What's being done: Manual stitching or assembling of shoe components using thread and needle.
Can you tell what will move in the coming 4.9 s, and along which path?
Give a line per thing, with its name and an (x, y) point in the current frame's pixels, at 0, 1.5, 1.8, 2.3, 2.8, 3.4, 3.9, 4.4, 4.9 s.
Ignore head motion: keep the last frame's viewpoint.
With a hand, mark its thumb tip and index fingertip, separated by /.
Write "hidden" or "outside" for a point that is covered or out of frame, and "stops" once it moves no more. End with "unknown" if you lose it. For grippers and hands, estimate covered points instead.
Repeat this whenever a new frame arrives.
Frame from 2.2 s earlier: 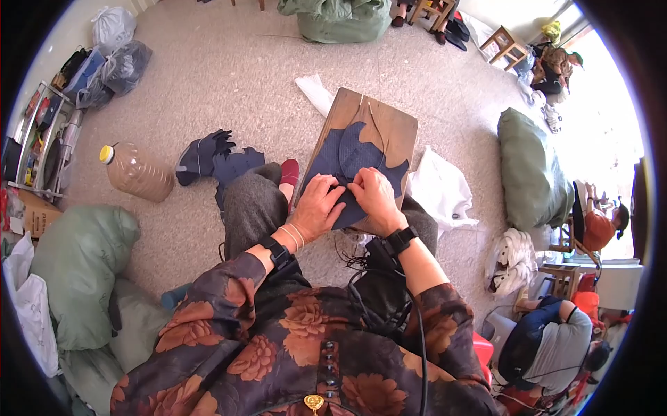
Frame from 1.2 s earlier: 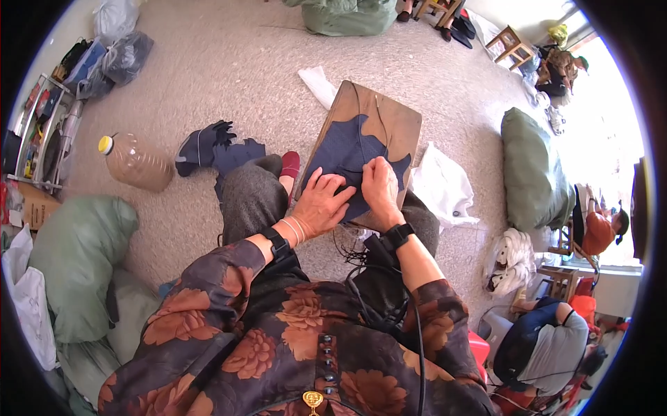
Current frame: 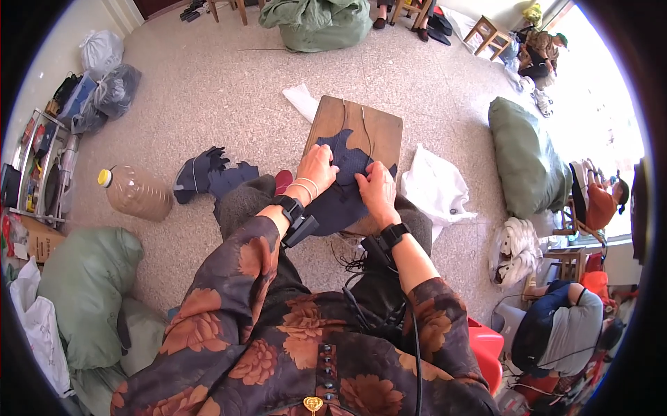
black shoelace: (347, 175) (348, 193) (352, 196) (354, 192) (351, 191) (351, 192) (351, 191) (352, 191) (328, 177)
left hand: (333, 168)/(327, 158) (329, 172)/(331, 169) (348, 188)/(347, 186) (348, 187)/(348, 183) (345, 186)/(347, 181) (346, 186)/(349, 181) (347, 187)/(349, 182) (343, 176)/(343, 174) (282, 136)/(280, 134)
right hand: (358, 174)/(368, 173) (380, 189)/(376, 189) (373, 194)/(372, 196) (364, 190)/(366, 190) (361, 188)/(364, 188) (364, 189)/(366, 190) (359, 189)/(362, 190) (369, 185)/(366, 184) (363, 191)/(364, 187)

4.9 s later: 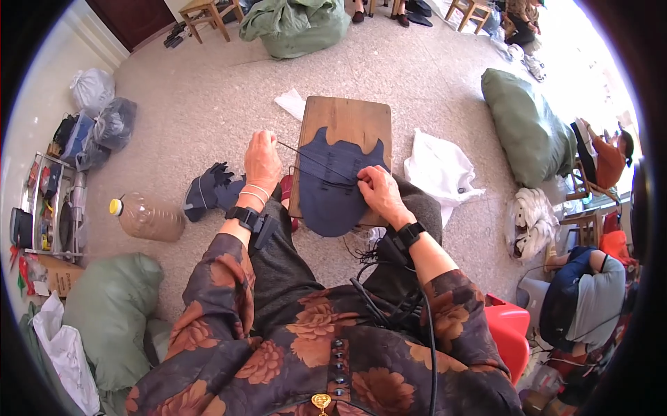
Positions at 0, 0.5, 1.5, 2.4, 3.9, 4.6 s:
black shoelace: (325, 174) (327, 182) (339, 185) stops
left hand: (275, 142)/(273, 139) (292, 145)/(284, 141) (313, 164)/(315, 163) (316, 172)/(316, 174) (317, 177)/(313, 176) (323, 176)/(320, 175)
right hand: (362, 182)/(363, 178) (357, 160)/(352, 163) (364, 168)/(359, 175) (355, 177)/(350, 176) (361, 169)/(353, 173) (359, 172)/(354, 176)

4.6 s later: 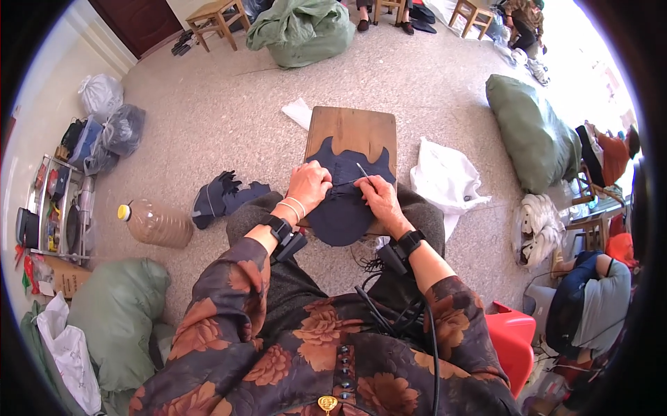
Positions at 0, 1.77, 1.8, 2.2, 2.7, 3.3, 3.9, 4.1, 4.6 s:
black shoelace: (344, 190) (358, 183) (359, 184) (359, 180) (365, 171) (349, 188) (360, 192) stops
left hand: (329, 185)/(326, 184) (341, 225)/(343, 210) (340, 224)/(342, 209) (343, 218)/(333, 193) (357, 187)/(347, 174) (333, 174)/(329, 172) (357, 188)/(355, 180) stops
right hand: (364, 181)/(359, 185) (377, 164)/(374, 168) (385, 160)/(383, 165) (418, 155)/(413, 157) (390, 152)/(381, 156) (390, 177)/(387, 180) (380, 187)/(383, 185) stops

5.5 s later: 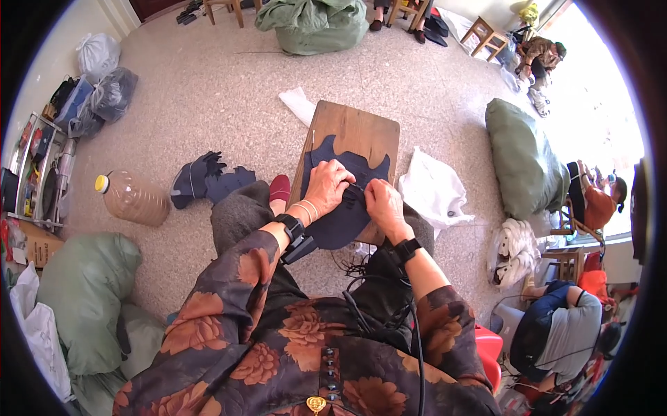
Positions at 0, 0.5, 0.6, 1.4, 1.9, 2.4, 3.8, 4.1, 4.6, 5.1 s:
black shoelace: (352, 192) (350, 191) (352, 193) (339, 189) (342, 192) (333, 189) stops
left hand: (347, 184)/(350, 182) (345, 185)/(349, 179) (347, 188)/(350, 180) (317, 161)/(318, 159) (343, 174)/(340, 172) (308, 143)/(300, 145) (316, 176)/(317, 175) stops
right hand: (368, 189)/(371, 190) (364, 187)/(367, 188) (368, 189)/(370, 190) (366, 190)/(367, 186) (349, 184)/(348, 178) (363, 183)/(356, 184) (352, 187)/(348, 190) stops

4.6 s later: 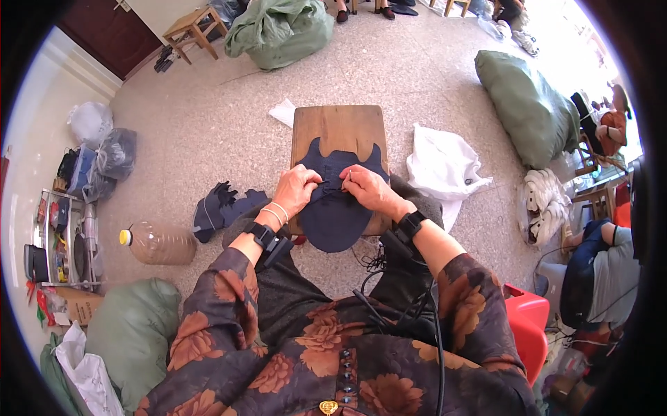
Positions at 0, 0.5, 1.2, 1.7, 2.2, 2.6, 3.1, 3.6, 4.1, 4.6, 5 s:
black shoelace: (331, 189) (330, 187) (335, 186) (325, 185) (341, 185) (342, 186) (343, 185) (349, 189) (353, 188) stops
left hand: (313, 184)/(316, 182) (316, 182)/(315, 178) (323, 179)/(321, 176) (313, 177)/(319, 172) (314, 174)/(321, 173) (323, 183)/(324, 177) (325, 182)/(324, 177) (345, 190)/(342, 182) (348, 187)/(349, 179) (349, 189)/(350, 173) (349, 187)/(351, 172)
right hand: (346, 184)/(346, 187) (347, 186)/(349, 190) (353, 190)/(349, 186) (337, 179)/(336, 177) (368, 174)/(369, 171) (372, 185)/(372, 181) (373, 171)/(365, 173) (367, 181)/(371, 181) stops

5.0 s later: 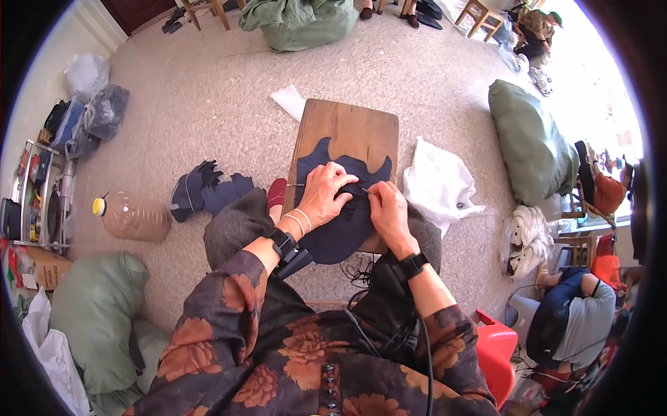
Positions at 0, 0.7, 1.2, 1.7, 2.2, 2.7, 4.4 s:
black shoelace: (355, 196) (355, 196) (349, 195) (335, 193) (340, 194) (343, 193) (338, 196)
left hand: (349, 196)/(354, 180) (354, 184)/(352, 182) (344, 183)/(347, 182) (311, 179)/(320, 174) (319, 181)/(324, 177) (320, 178)/(326, 173) (309, 192)/(310, 191)

